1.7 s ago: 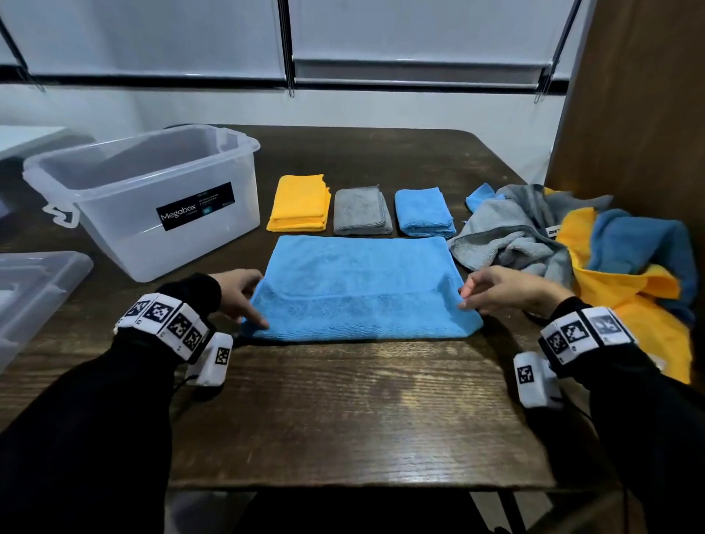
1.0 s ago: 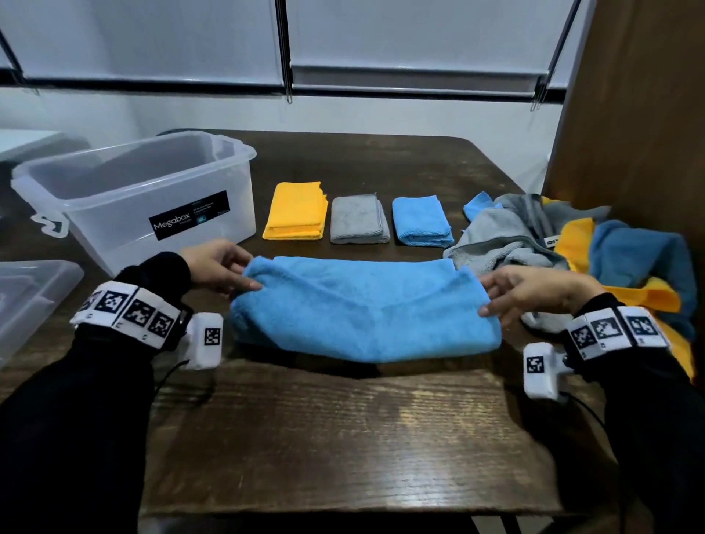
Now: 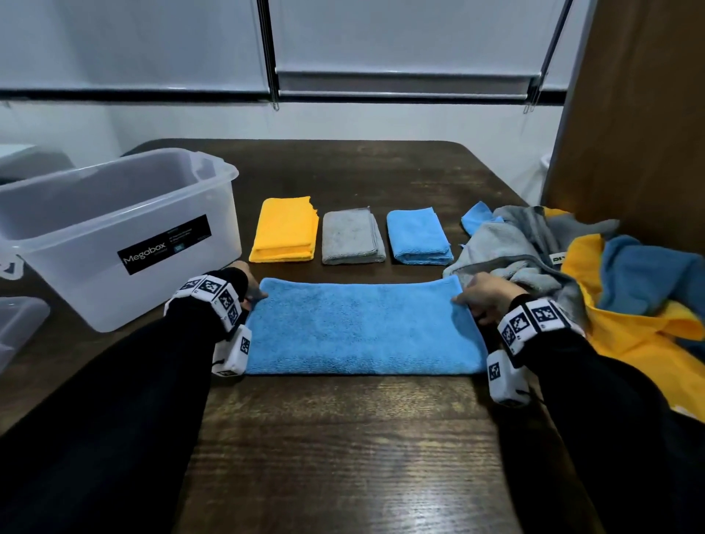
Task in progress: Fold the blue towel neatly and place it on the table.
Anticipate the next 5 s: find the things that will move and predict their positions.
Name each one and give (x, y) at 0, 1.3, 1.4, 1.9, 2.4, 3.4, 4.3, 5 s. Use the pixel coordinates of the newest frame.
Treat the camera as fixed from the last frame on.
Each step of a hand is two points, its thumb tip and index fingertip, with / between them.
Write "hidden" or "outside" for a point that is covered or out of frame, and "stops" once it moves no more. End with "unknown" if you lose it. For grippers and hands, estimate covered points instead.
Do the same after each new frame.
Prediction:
light blue towel: (361, 327) (360, 328) (359, 328) (357, 329) (357, 327) (318, 326) (331, 327) (361, 320)
left hand: (267, 300)/(254, 298) (314, 365)/(314, 288) (307, 369)/(313, 289) (281, 373)/(290, 301) (270, 321)/(242, 304) (264, 324)/(238, 328) (295, 288)/(279, 288) (402, 350)/(384, 336)
right hand: (456, 303)/(468, 304) (362, 362)/(380, 291) (365, 374)/(370, 299) (442, 370)/(438, 311) (461, 326)/(481, 316) (343, 331)/(364, 309) (351, 311)/(350, 315) (400, 283)/(402, 291)

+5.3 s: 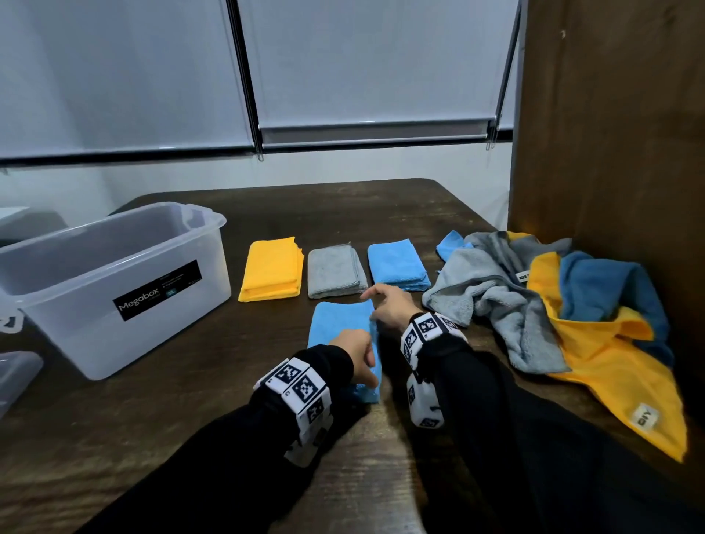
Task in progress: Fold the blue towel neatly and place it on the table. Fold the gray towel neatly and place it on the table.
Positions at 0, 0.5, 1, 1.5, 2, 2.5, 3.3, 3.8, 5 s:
light blue towel: (344, 344) (351, 356) (339, 355) (340, 352) (380, 288) (400, 230) (398, 251) (400, 250) hidden
gray towel: (493, 301) (493, 301) (493, 301) (493, 301) (493, 301) (493, 301) (493, 301) (493, 301) (452, 281)
left hand: (375, 379)/(369, 363) (357, 347)/(357, 338) (323, 388)/(322, 315) (326, 340)/(301, 357) (366, 301)/(362, 287) (380, 237)/(378, 218) (383, 271)/(376, 250) (379, 272)/(376, 267) (428, 252)/(425, 243)
right hand: (375, 318)/(363, 301) (383, 311)/(381, 296) (344, 387)/(359, 319) (365, 348)/(382, 348) (399, 288)/(404, 283) (429, 225)/(417, 221) (419, 266)/(414, 250) (423, 275)/(421, 281) (458, 221)/(460, 227)

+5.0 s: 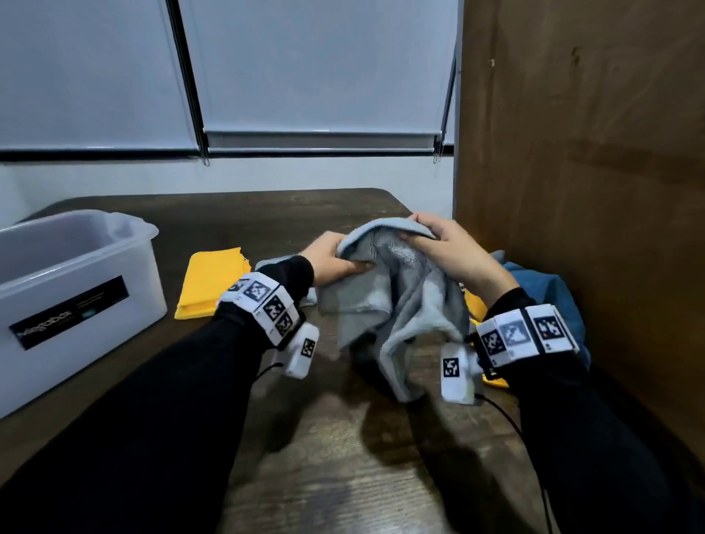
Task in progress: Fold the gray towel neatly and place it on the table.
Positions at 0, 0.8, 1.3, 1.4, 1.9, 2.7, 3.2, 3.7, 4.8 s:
gray towel: (394, 295) (260, 243) (281, 415) (281, 415) (290, 406) (292, 398) (288, 400) (288, 399) (289, 354)
left hand: (371, 266)/(369, 257) (116, 185)/(152, 166) (216, 442)/(222, 440) (230, 395)/(231, 392) (221, 400)/(222, 341) (188, 325)/(199, 313) (244, 357)/(245, 355) (210, 484)/(218, 453) (180, 331)/(171, 328)
right hand: (398, 237)/(400, 242) (385, 199)/(357, 182) (345, 410)/(366, 412) (329, 363)/(347, 368) (345, 333)/(354, 325) (364, 310)/(353, 308) (326, 357)/(329, 352) (349, 465)/(361, 441) (375, 305)/(386, 303)

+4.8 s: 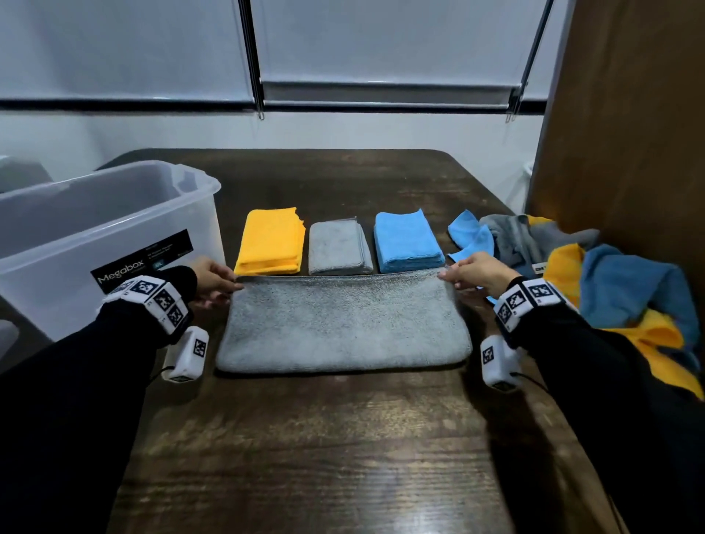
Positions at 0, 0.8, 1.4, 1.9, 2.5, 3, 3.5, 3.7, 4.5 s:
gray towel: (344, 323) (344, 323) (344, 323) (346, 321) (361, 352) (322, 352) (316, 355) (321, 354) (382, 355)
left hand: (240, 290)/(232, 286) (255, 286)/(240, 288) (263, 282)/(248, 284) (267, 312)/(239, 318) (263, 361)/(254, 362) (267, 338)/(260, 345) (266, 341)/(262, 348) (280, 323)/(271, 331) (403, 343)/(397, 341)
right hand: (439, 280)/(453, 279) (432, 284)/(443, 284) (429, 280)/(442, 282) (425, 300)/(437, 308) (448, 335)/(459, 320) (351, 356)/(353, 337) (322, 367)/(329, 355) (338, 325)/(346, 333) (434, 334)/(422, 347)

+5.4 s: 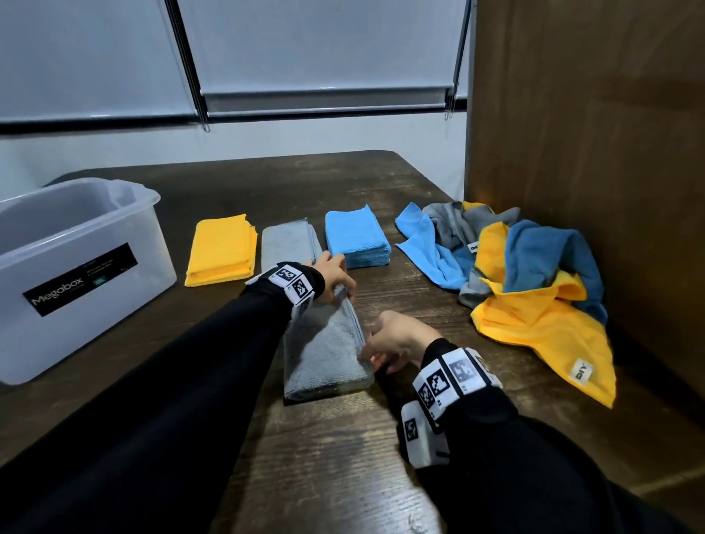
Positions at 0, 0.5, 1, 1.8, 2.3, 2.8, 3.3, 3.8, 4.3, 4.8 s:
gray towel: (326, 347) (329, 342) (328, 349) (325, 348) (323, 350) (323, 350) (323, 346) (297, 239) (284, 219) (286, 231)
left hand: (340, 298)/(352, 299) (353, 298)/(340, 291) (347, 295)/(339, 291) (333, 271)/(326, 272) (313, 380)/(305, 303) (313, 389)/(294, 305) (326, 347)/(302, 330) (283, 246)/(275, 239) (275, 226)/(266, 210) (277, 249)/(271, 242)
right hand: (361, 362)/(368, 349) (364, 358)/(362, 357) (367, 358)/(367, 363) (349, 345)/(349, 320) (337, 382)/(326, 300) (342, 389)/(339, 297) (345, 334)/(361, 319) (324, 227)/(325, 209) (302, 214)/(302, 207) (307, 243)/(305, 235)

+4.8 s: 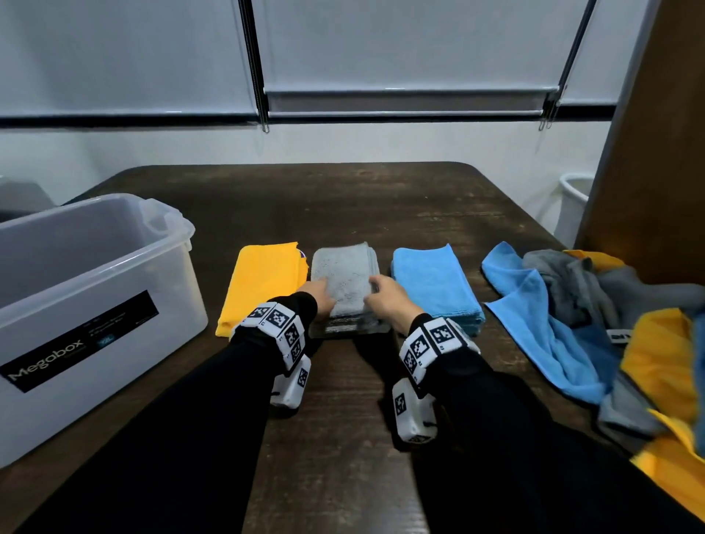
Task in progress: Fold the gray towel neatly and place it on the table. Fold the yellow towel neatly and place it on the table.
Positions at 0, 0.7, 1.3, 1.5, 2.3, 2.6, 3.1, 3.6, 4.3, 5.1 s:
gray towel: (346, 281) (350, 284) (362, 309) (362, 309) (362, 309) (362, 309) hidden hidden hidden hidden
yellow towel: (666, 413) (666, 413) (666, 413) (666, 413) (589, 442) (492, 398) (424, 356) (349, 333) (350, 349) (354, 346)
left hand: (331, 297)/(324, 283) (338, 312)/(318, 291) (475, 440)/(448, 383) (560, 476)/(530, 420) (693, 487)/(680, 467) (490, 452)/(518, 494) (232, 427)/(272, 432) outside outside unknown
right hand: (371, 296)/(368, 281) (384, 327)/(383, 323) (527, 427)/(521, 390) (612, 445)/(604, 403) outside outside outside outside outside unknown

